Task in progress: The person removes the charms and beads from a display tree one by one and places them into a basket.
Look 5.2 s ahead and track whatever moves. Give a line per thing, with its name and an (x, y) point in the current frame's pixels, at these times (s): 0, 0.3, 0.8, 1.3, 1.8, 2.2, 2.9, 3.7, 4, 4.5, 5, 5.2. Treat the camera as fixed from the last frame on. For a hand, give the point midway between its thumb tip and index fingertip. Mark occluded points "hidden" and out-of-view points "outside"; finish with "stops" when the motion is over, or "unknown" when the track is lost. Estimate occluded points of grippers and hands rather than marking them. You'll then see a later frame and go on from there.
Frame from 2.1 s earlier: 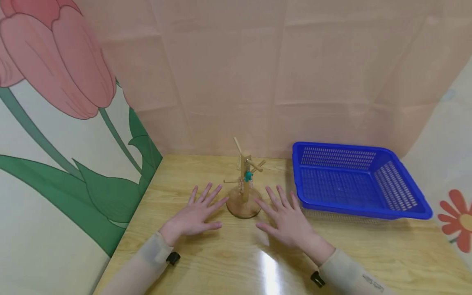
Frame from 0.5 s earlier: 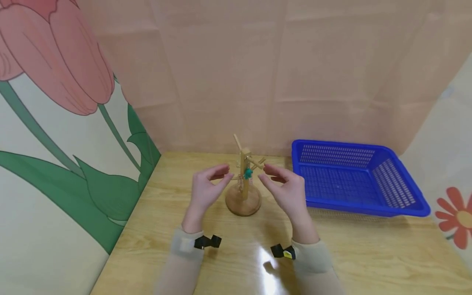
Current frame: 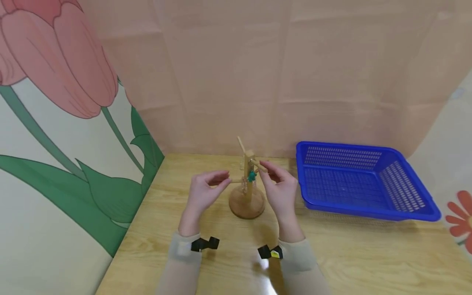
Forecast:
green charm keychain: (251, 175) (251, 175) (250, 178) (249, 179) (249, 180) (251, 179) (251, 183) (250, 186) (252, 183) (251, 185) (253, 187) (256, 186)
right hand: (270, 166) (267, 162) (265, 164) (263, 165) (264, 166) (265, 167) (264, 170) (265, 173) (266, 173) (265, 175) (267, 176) (271, 176)

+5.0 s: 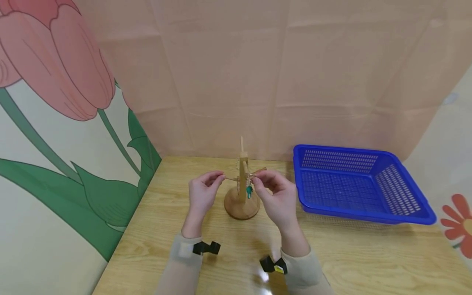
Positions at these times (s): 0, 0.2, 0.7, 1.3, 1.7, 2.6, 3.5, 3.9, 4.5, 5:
green charm keychain: (249, 190) (252, 189) (264, 185) (294, 185) (296, 181) (324, 173) (332, 191) stops
right hand: (263, 179) (267, 179) (281, 175) (304, 172) (311, 172) (340, 161) (345, 179) (348, 179) (358, 178) (356, 177)

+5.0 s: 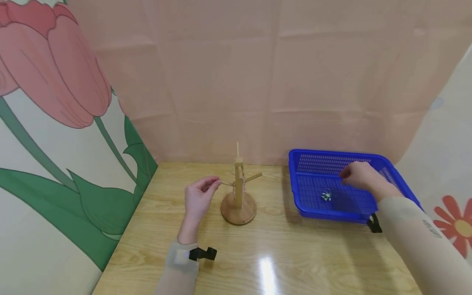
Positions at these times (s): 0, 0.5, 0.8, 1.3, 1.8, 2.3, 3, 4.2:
right hand: (350, 180) (336, 172) (328, 168) (306, 173) (291, 178) (275, 181) (262, 186) (252, 188)

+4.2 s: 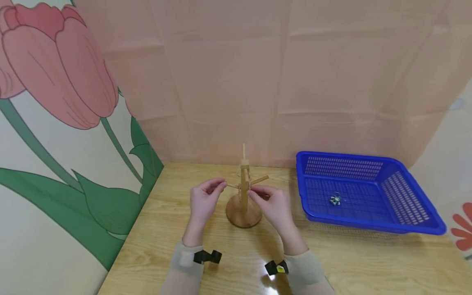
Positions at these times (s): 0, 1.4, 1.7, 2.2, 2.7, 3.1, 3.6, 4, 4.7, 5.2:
pink bead bracelet: (249, 188) (249, 187) (250, 187) (251, 187) (253, 188) (257, 187) (261, 185) (264, 184) (270, 184) (270, 184)
right hand: (258, 190) (257, 190) (258, 190) (259, 189) (262, 187) (267, 186) (272, 183) (275, 182) (279, 179) (281, 178)

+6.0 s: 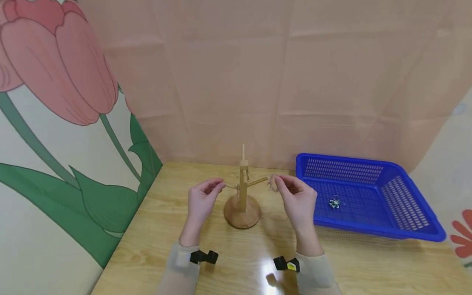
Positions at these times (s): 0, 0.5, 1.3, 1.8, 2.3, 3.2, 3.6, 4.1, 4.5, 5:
pink bead bracelet: (273, 182) (299, 179) (323, 191) (337, 194) (350, 199) (356, 203) (356, 203) (348, 202) stops
right hand: (286, 178) (311, 172) (334, 185) (347, 187) (361, 193) (369, 198) (369, 197) (370, 191) stops

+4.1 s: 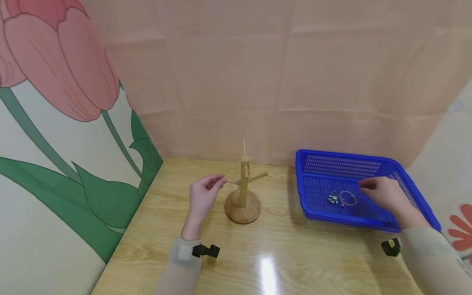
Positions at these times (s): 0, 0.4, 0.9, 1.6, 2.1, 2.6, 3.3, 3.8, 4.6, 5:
wooden display tree: (243, 191) (243, 190) (243, 191) (243, 190) (243, 191) (244, 191) (244, 191) (246, 190) (250, 187) (252, 187)
left hand: (233, 178) (233, 178) (233, 178) (233, 178) (233, 178) (234, 178) (235, 179) (238, 183) (249, 190) (254, 192)
right hand: (369, 187) (369, 186) (369, 185) (359, 181) (344, 177) (327, 176) (306, 184) (292, 185) (273, 184) (272, 185)

